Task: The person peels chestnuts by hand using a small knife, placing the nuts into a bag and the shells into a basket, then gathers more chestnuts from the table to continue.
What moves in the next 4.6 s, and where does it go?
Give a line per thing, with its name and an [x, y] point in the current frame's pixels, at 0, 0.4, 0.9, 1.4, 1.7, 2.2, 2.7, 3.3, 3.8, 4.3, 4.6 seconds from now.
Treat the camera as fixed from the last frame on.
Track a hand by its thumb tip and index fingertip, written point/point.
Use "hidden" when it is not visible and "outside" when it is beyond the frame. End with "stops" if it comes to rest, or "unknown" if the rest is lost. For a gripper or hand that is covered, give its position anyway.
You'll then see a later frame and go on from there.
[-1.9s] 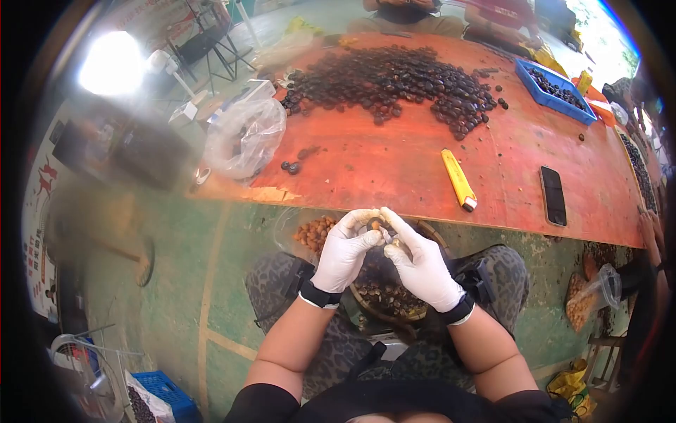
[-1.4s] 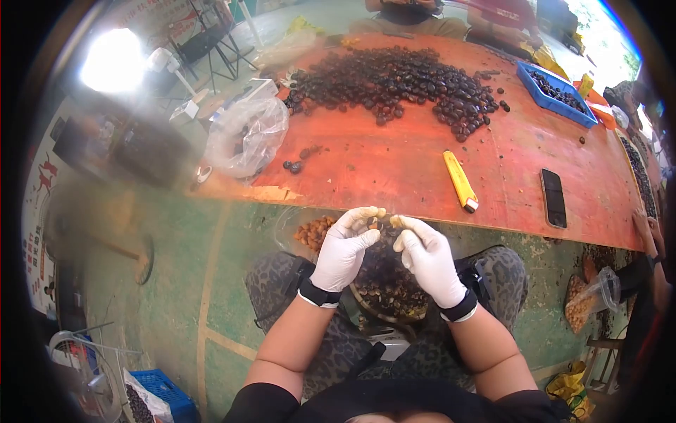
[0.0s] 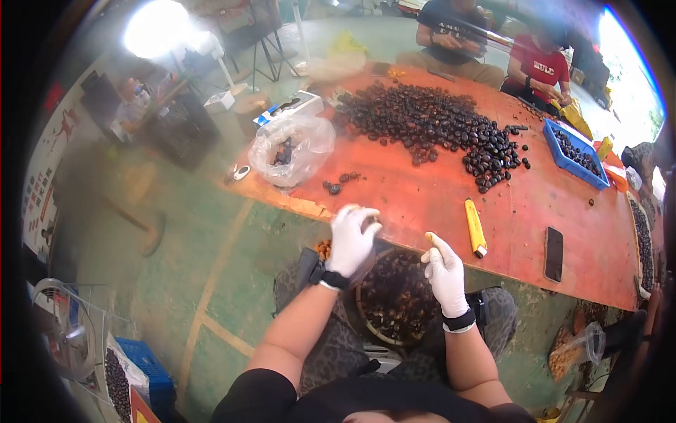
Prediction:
partly peeled chestnut: [372, 221] [355, 179] hidden hidden hidden hidden hidden hidden hidden hidden hidden
left hand: [374, 227]/[373, 213] [357, 186]/[356, 178] [346, 174]/[345, 169] [296, 119]/[303, 116] [280, 299]/[282, 298] [272, 413]/[274, 409] outside/[269, 422] [260, 422]/outside [313, 390]/[320, 383] [330, 390]/[326, 383] [343, 372]/[344, 364]
right hand: [431, 249]/[428, 234] [478, 225]/[482, 206] [502, 225]/[505, 209] [601, 206]/[603, 194] [506, 376]/[507, 366] outside outside/[437, 420] outside [435, 411]/[436, 403] [438, 398]/[438, 393] [426, 397]/[427, 380]

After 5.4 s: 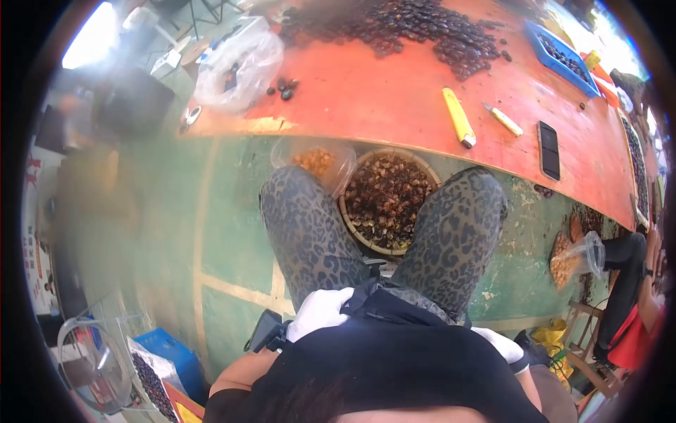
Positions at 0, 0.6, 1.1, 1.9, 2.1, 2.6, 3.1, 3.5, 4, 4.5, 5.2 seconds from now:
batch of dark chestnuts: [438, 37] [438, 37] [438, 37] [438, 37] [438, 37] [438, 37] [438, 37] [438, 37] [422, 34] [419, 48] [401, 49]
left hand: [350, 314]/[348, 298] [314, 308]/[314, 300] [299, 343]/[293, 330] [289, 345]/[305, 336] [320, 328]/[326, 316] [256, 138]/[255, 120] unknown
right hand: [462, 355]/[453, 340] [433, 318]/[411, 316] [319, 337]/[315, 325] [340, 302]/[335, 291] [424, 294]/[415, 278] [510, 185]/[512, 158] unknown

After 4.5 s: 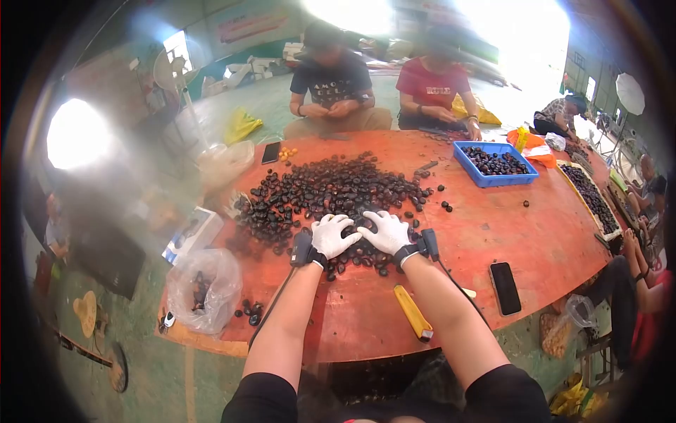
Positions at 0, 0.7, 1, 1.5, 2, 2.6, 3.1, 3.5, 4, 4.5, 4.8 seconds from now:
batch of dark chestnuts: [364, 241] [348, 260] [364, 262] [362, 263] [369, 267] [381, 265] [375, 274] [384, 264] [387, 262] [381, 264] [382, 257]
left hand: [359, 238]/[350, 224] [348, 289]/[336, 254] [312, 251]/[291, 237] [332, 232]/[317, 215] [346, 239]/[343, 238] [374, 270]/[357, 248] [352, 324]/[328, 270] [385, 267]/[370, 239] [346, 302]/[332, 244] [370, 260]/[352, 230] [322, 231]/[307, 216]
right hand: [359, 232]/[367, 214] [361, 277]/[357, 247] [412, 231]/[425, 221] [369, 323]/[371, 283] [357, 344]/[350, 319] [385, 312]/[378, 294] [363, 328]/[369, 285] [398, 281]/[404, 253] [404, 336]/[423, 285] [394, 268]/[407, 239] [392, 314]/[404, 275]

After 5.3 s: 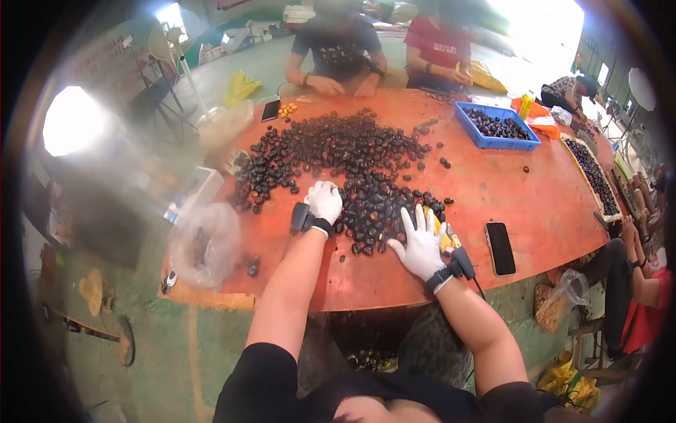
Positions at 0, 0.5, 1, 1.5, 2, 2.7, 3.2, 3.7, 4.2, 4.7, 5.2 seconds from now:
yellow utility knife: [437, 229] [437, 229] [437, 229] [439, 230] [451, 230] [403, 233] [392, 275] [387, 275] [387, 275] [392, 279] [400, 275]
dark chestnut: hidden hidden hidden [352, 238] [338, 243] [333, 262] [349, 272] [351, 271] [350, 271] [351, 272] [317, 254]
left hand: [336, 189]/[334, 189] [338, 203]/[344, 197] [342, 218]/[345, 209] [354, 245]/[351, 230] [344, 241]/[344, 234] [338, 266]/[340, 257] [351, 281]/[353, 268] [353, 280]/[354, 267] [354, 280]/[350, 270] [355, 281]/[350, 270] [317, 261]/[315, 252]
right hand: [392, 242]/[405, 208] [369, 265]/[380, 226] [374, 258]/[377, 224] [434, 240]/[445, 229] [449, 237]/[459, 227] [402, 231]/[393, 222] [377, 279]/[377, 269] [366, 279]/[372, 273] [366, 278]/[372, 273] [370, 281]/[378, 278] [377, 274]/[383, 271]

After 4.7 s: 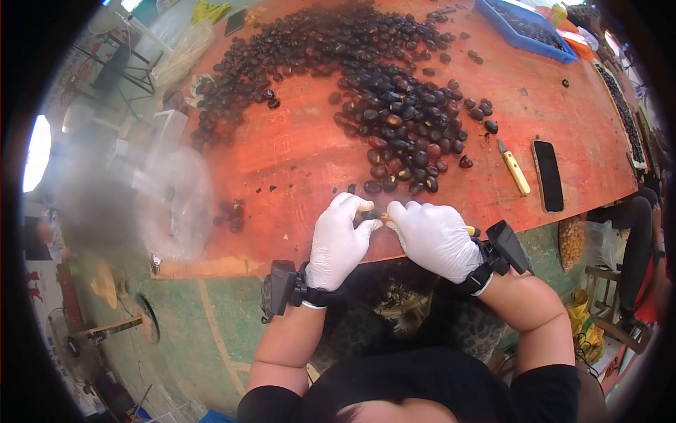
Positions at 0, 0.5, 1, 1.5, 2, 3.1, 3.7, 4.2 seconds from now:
dark chestnut: [368, 216] [314, 194] [305, 196] stops
dark chestnut: [373, 187] [373, 187] [368, 213] [366, 215] [350, 215] [318, 225] stops
left hand: [372, 223]/[365, 209] [315, 200]/[310, 188] [373, 220]/[368, 204] [371, 220]/[365, 206] [355, 215]/[346, 204] [368, 224]/[369, 205] [366, 222]/[362, 208] [369, 218]/[360, 210]
right hand: [395, 224]/[405, 219] [403, 213]/[412, 207] [402, 216]/[411, 210] [403, 216]/[408, 212] [403, 223]/[414, 217] stops

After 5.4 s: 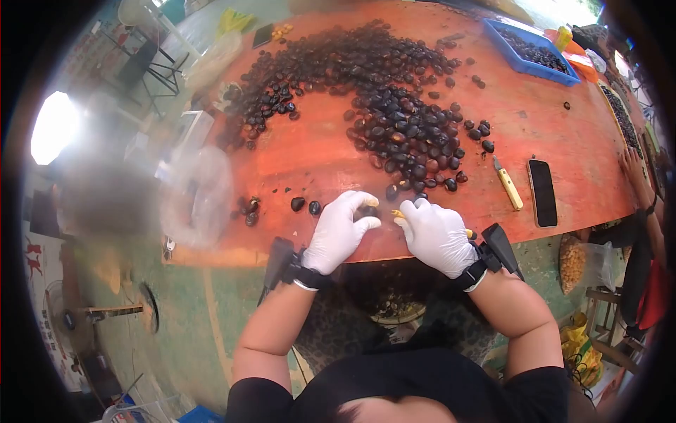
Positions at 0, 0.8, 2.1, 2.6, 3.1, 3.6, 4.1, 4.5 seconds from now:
yellow utility knife: [432, 223] [415, 225] [432, 225] [417, 227] [427, 227] [434, 230] [440, 227] [434, 230]
dark chestnut: [369, 211] [362, 218] [320, 211] stops
dark chestnut: hidden hidden [363, 221] [365, 221] [364, 221] [352, 222] [322, 230] [322, 230]
dark chestnut: [392, 192] [392, 192] [392, 192] [392, 192] [392, 192] [392, 192] [380, 196] [372, 216]
left hand: [374, 222]/[372, 203] [373, 231]/[358, 216] [373, 226]/[373, 211] [370, 230]/[366, 217] [370, 229]/[364, 217] [358, 225]/[352, 211] [376, 202]/[380, 188] [377, 228]/[378, 209]
right hand: [401, 221]/[410, 218] [388, 224]/[392, 219] [400, 223]/[410, 218] [387, 229]/[394, 222] [397, 227]/[403, 221] [402, 227]/[412, 224] [410, 222]/[419, 218] [402, 226]/[412, 222]

